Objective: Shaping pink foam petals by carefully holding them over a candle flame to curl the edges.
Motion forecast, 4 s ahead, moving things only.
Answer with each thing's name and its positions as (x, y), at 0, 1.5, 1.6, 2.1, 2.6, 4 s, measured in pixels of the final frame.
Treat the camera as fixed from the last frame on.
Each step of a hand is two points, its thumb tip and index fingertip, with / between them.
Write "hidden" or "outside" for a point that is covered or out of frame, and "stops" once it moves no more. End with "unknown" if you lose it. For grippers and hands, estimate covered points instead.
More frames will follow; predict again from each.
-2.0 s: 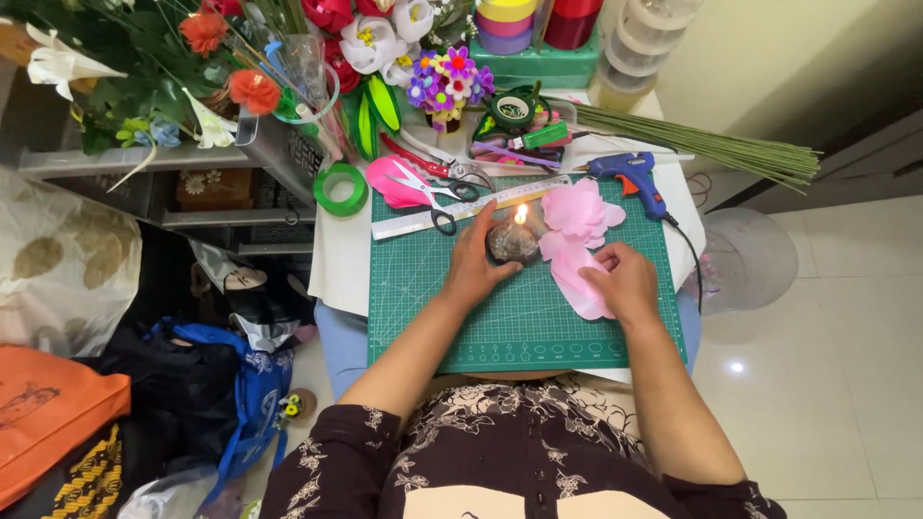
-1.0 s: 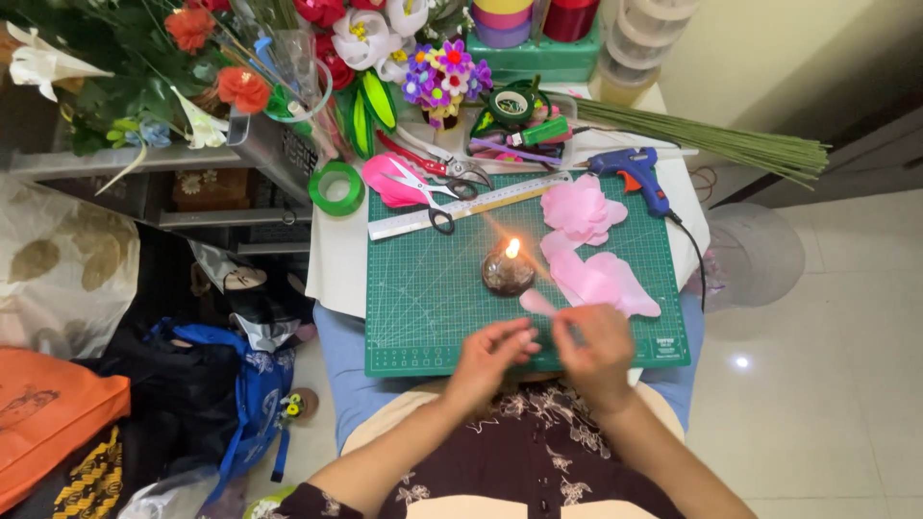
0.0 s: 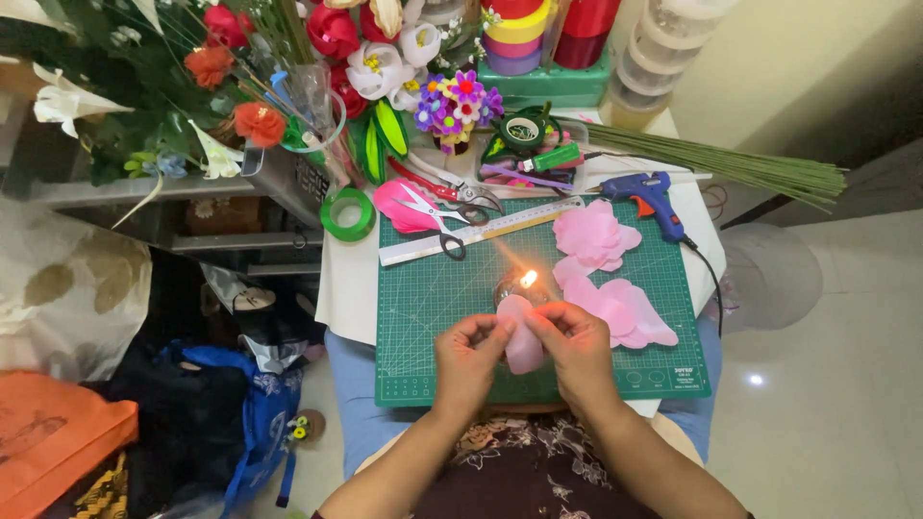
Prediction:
oblong pink petal: (519, 333) (522, 323) (522, 323) (531, 326) (541, 317) (523, 346)
left hand: (510, 325)/(508, 325) (512, 306)/(511, 317) (513, 306)/(512, 316) (522, 310)/(520, 317) (537, 307)/(536, 309) (509, 332)/(511, 335)
right hand: (524, 315)/(529, 316) (525, 295)/(526, 303) (527, 295)/(527, 305) (536, 298)/(538, 309) (546, 295)/(550, 301) (532, 334)/(531, 318)

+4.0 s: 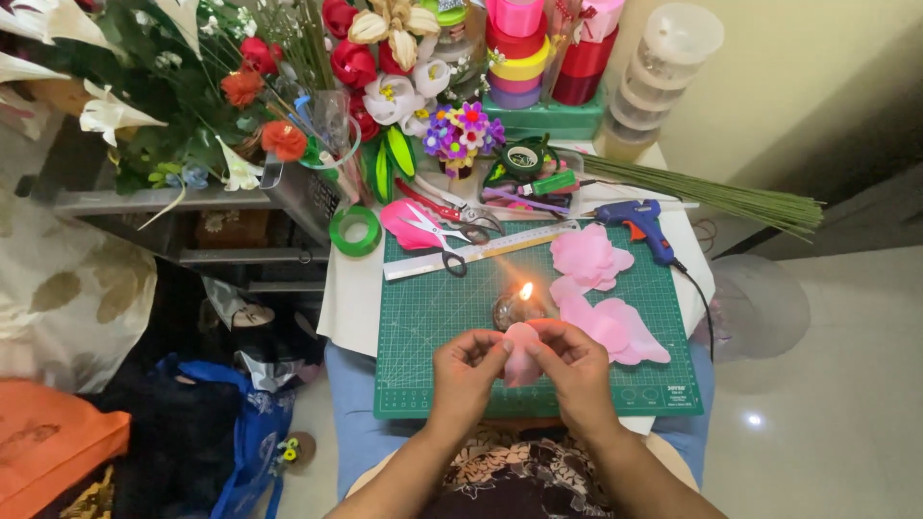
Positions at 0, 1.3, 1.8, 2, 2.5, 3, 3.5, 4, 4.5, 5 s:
oblong pink petal: (521, 355) (520, 402) (513, 353) (516, 349) (513, 355) (515, 352) (517, 338) (528, 338) (538, 334) (535, 338)
left hand: (508, 341)/(510, 345) (527, 361)/(530, 366) (497, 339)/(481, 306) (502, 362)/(491, 312) (512, 340)/(508, 334) (513, 331)/(510, 330) (507, 319)/(511, 331) (516, 318)/(518, 327) (534, 322)/(533, 323) (533, 316)/(534, 322)
right hand: (530, 343)/(529, 329) (527, 372)/(525, 377) (512, 372)/(513, 362) (535, 349)/(541, 339) (527, 347)/(533, 337) (521, 328)/(524, 321) (521, 311)/(524, 313) (528, 311)/(531, 312) (545, 311)/(547, 310) (543, 310)/(544, 311)

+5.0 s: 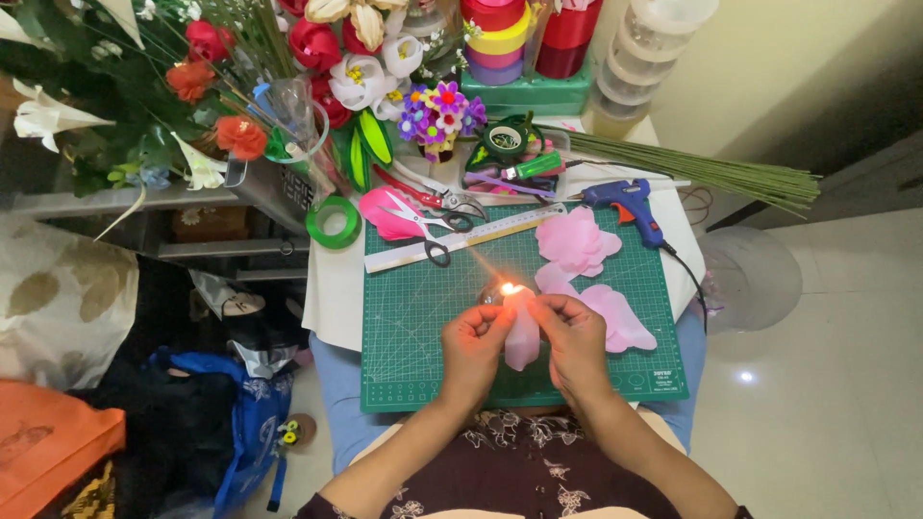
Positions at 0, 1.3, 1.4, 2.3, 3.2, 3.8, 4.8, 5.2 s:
oblong pink petal: (521, 330) (515, 329) (513, 331) (497, 372) (504, 352) (581, 291) (577, 233) (577, 233)
left hand: (517, 309)/(518, 314) (514, 314)/(514, 315) (508, 313)/(508, 313) (504, 338)/(506, 344) (498, 342)/(485, 314) (513, 359)/(504, 328) (517, 362)/(517, 346) (520, 363)/(522, 352)
right hand: (528, 300)/(530, 301) (521, 303)/(523, 309) (519, 312)/(523, 311) (502, 345)/(505, 347) (507, 367)/(510, 349) (611, 287)/(610, 277) (572, 320)/(582, 298) (602, 301)/(602, 301)

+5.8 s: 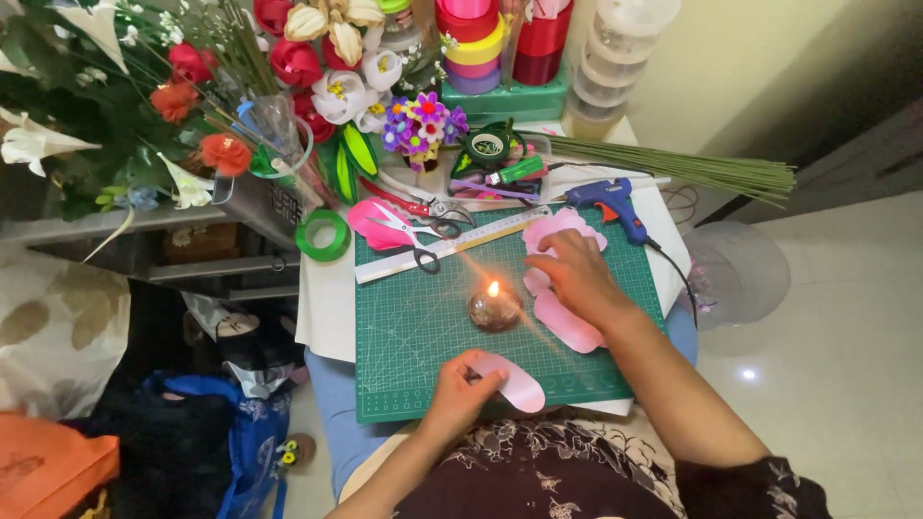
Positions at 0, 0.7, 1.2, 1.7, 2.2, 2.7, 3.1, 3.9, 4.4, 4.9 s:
oblong pink petal: (509, 381) (483, 377) (483, 366) (510, 383) (508, 372) (500, 359) (495, 345) (495, 329) stops
curled pink petal: (537, 278) (586, 225) (559, 241) (559, 241) (559, 241) hidden hidden hidden hidden hidden
left hand: (505, 373)/(503, 369) (478, 368)/(483, 353) (477, 349)/(480, 347) (504, 359)/(498, 360) (493, 345)/(491, 342) (489, 346)/(503, 348) (482, 331)/(488, 329) (488, 314)/(483, 321) stops
right hand: (555, 273)/(526, 263) (601, 203)/(602, 197) (568, 225)/(561, 217) (523, 361)/(522, 348) (516, 346)/(514, 344) (512, 353)/(509, 342) (508, 334)/(500, 332) (493, 308)/(493, 309) stops

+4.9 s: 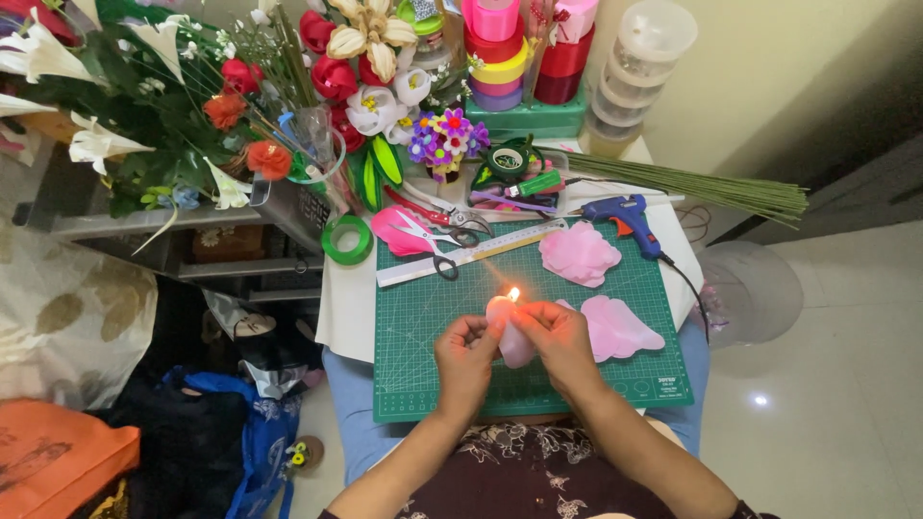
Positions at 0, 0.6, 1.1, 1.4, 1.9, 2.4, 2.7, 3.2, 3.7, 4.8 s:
oblong pink petal: (511, 332) (520, 335) (531, 330) (537, 324) (535, 317) (529, 328) (523, 331) (508, 334) (514, 367) (524, 350)
left hand: (502, 319)/(498, 325) (510, 323)/(502, 329) (523, 319)/(515, 323) (531, 321)/(524, 320) (528, 321)/(523, 317) (521, 330)/(516, 327) (515, 335)/(511, 332) (502, 336)/(497, 331) (515, 341)/(514, 340) (508, 367)/(497, 326)
right hand: (510, 312)/(510, 315) (519, 315)/(521, 320) (532, 313)/(533, 318) (540, 307)/(541, 309) (537, 298)/(538, 299) (531, 309)/(532, 310) (525, 312)/(529, 314) (511, 317)/(514, 318) (511, 337)/(512, 330) (536, 351)/(539, 348)

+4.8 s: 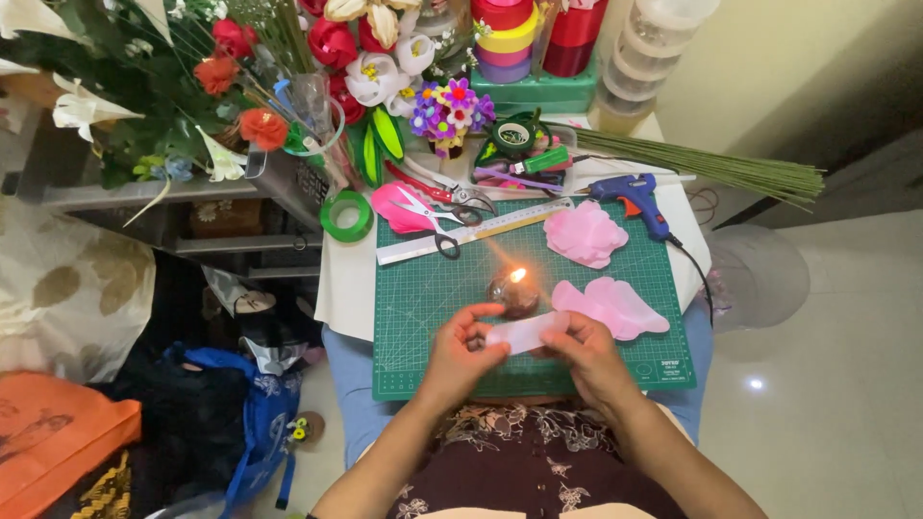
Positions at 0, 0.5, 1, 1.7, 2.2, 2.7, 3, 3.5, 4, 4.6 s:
oblong pink petal: (525, 333) (528, 334) (533, 315) (522, 319) (512, 319) (517, 320) (527, 321) (523, 330) (521, 352) (538, 333)
left hand: (509, 350)/(499, 308) (525, 315)/(521, 312) (533, 293)/(527, 292) (523, 301)/(516, 300) (504, 301)/(503, 301) (511, 304)/(509, 305) (524, 305)/(520, 305) (528, 310)/(526, 310) (525, 324)/(526, 325) (523, 327)/(512, 310)
right hand: (538, 335)/(540, 331) (523, 315)/(525, 315) (530, 291)/(533, 292) (518, 295)/(523, 295) (509, 294)/(512, 295) (516, 300)/(520, 296) (527, 300)/(530, 298) (526, 308)/(528, 300) (521, 329)/(523, 328) (540, 335)/(539, 330)

